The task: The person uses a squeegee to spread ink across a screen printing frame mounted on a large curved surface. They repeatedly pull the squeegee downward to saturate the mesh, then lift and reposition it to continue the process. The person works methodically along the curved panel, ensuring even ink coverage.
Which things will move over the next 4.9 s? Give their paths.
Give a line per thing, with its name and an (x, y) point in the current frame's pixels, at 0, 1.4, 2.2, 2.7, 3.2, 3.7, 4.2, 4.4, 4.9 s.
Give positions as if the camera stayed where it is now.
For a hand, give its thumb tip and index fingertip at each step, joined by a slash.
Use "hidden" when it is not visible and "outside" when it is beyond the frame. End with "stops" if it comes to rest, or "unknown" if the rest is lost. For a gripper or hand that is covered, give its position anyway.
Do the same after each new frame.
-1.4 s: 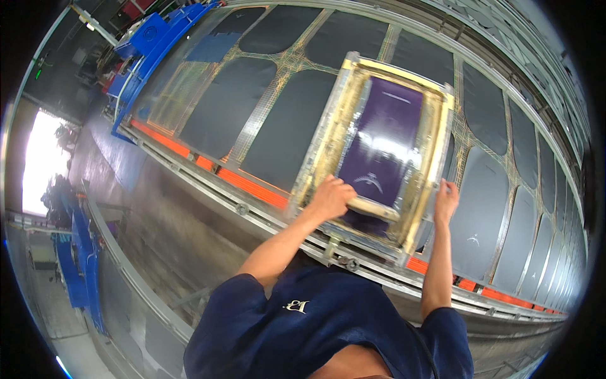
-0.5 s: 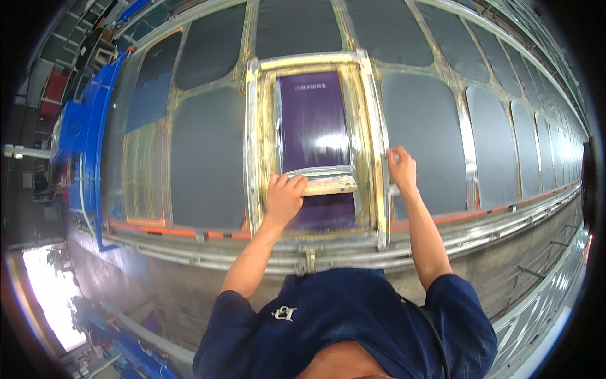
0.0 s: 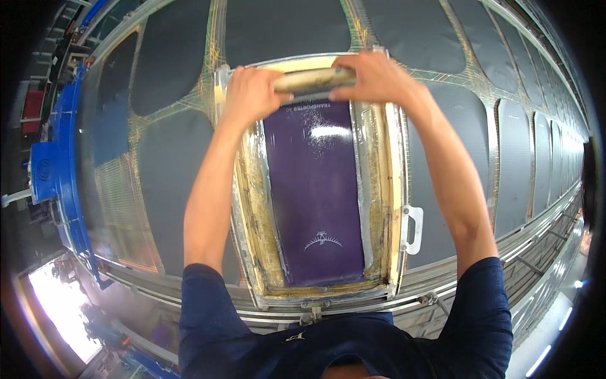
screen printing frame with purple mesh: (315, 180) (315, 180) (315, 180) (319, 174) (283, 166) (201, 181) (208, 183) (211, 191) (215, 195)
wooden-handled squeegee: (311, 81) (312, 89) (329, 214) (332, 265) (298, 269) (200, 278) (199, 261) (180, 190) (167, 115)
left hand: (289, 99)/(282, 84) (296, 107)/(289, 91) (308, 224)/(303, 217) (310, 273)/(311, 263) (273, 277)/(276, 265) (188, 285)/(186, 278) (183, 265)/(184, 258) (166, 201)/(167, 189) (157, 128)/(155, 115)
right hand: (338, 97)/(340, 69) (337, 103)/(343, 87) (349, 219)/(354, 208) (414, 184)/(419, 178) (386, 184)/(388, 182) (256, 206)/(266, 204) (265, 213)/(273, 211) (266, 216)/(275, 218) (268, 219)/(277, 222)

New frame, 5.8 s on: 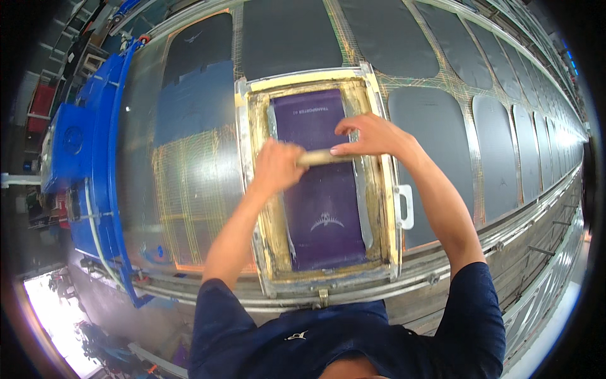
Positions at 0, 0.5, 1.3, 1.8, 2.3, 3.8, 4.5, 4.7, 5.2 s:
wooden-handled squeegee: (319, 158) (313, 84) (334, 243) (313, 86) (320, 115) (307, 88) (333, 253) (313, 247) (286, 224)
left hand: (303, 169)/(302, 159) (298, 97)/(293, 85) (318, 248)/(317, 239) (298, 98)/(294, 86) (305, 127)/(300, 116) (294, 102)/(289, 90) (315, 263)/(322, 252) (308, 266)/(299, 258) (280, 243)/(275, 232)
right hand: (336, 147)/(342, 133) (331, 92)/(334, 76) (358, 242)/(360, 235) (334, 95)/(333, 78) (339, 124)/(340, 107) (402, 180)/(404, 184) (398, 174)/(400, 174) (404, 172)/(407, 174) (457, 166)/(456, 166)

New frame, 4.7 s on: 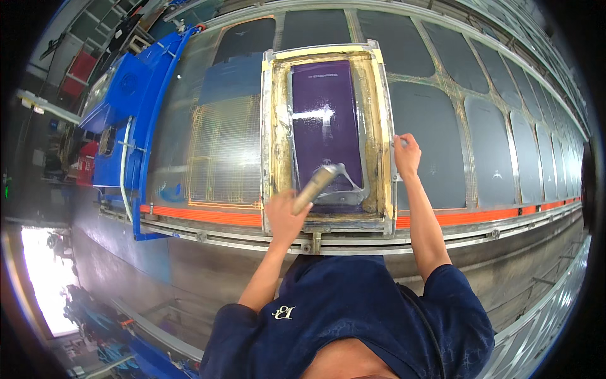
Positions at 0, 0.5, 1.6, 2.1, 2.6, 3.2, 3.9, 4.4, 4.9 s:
screen printing frame with purple mesh: (327, 133) (337, 102) (118, 221) (125, 207) (125, 231) (120, 261) (108, 280) (71, 285) hidden
wooden-handled squeegee: (312, 190) (292, 154) (124, 266) (127, 254) (125, 278) (118, 296) (105, 304) (78, 311) hidden
left hand: (306, 209)/(299, 199) (284, 168)/(282, 169) (123, 274)/(127, 275) (125, 264)/(128, 263) (125, 286)/(126, 281) (119, 303)/(121, 297) (105, 310)/(105, 300) (79, 316)/(80, 307) unknown
right hand: (395, 135)/(399, 139) (429, 111)/(431, 115) (114, 183)/(117, 180) (114, 181)/(118, 175) (115, 234)/(119, 228) (122, 310)/(125, 304) (112, 349)/(115, 347) unknown

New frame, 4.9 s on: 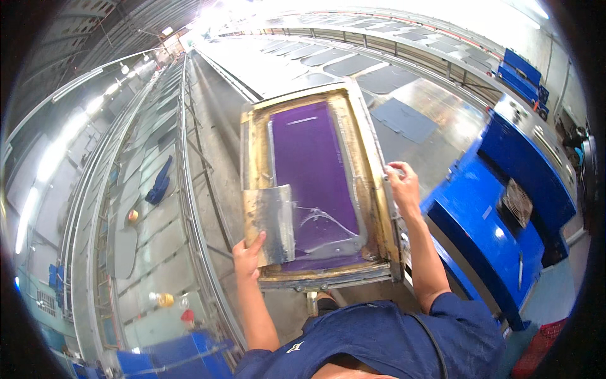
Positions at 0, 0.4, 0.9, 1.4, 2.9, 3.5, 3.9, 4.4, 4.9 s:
screen printing frame with purple mesh: (317, 185) (362, 159) (391, 236) hidden outside stops
wooden-handled squeegee: (269, 226) (301, 162) (301, 248) hidden hidden outside (199, 375) (198, 346) (199, 324)
left hand: (263, 233)/(260, 231) (289, 172)/(287, 173) (282, 248)/(287, 247) unknown
right hand: (387, 168)/(389, 165) (436, 157)/(436, 159) (486, 297)/(490, 290) unknown

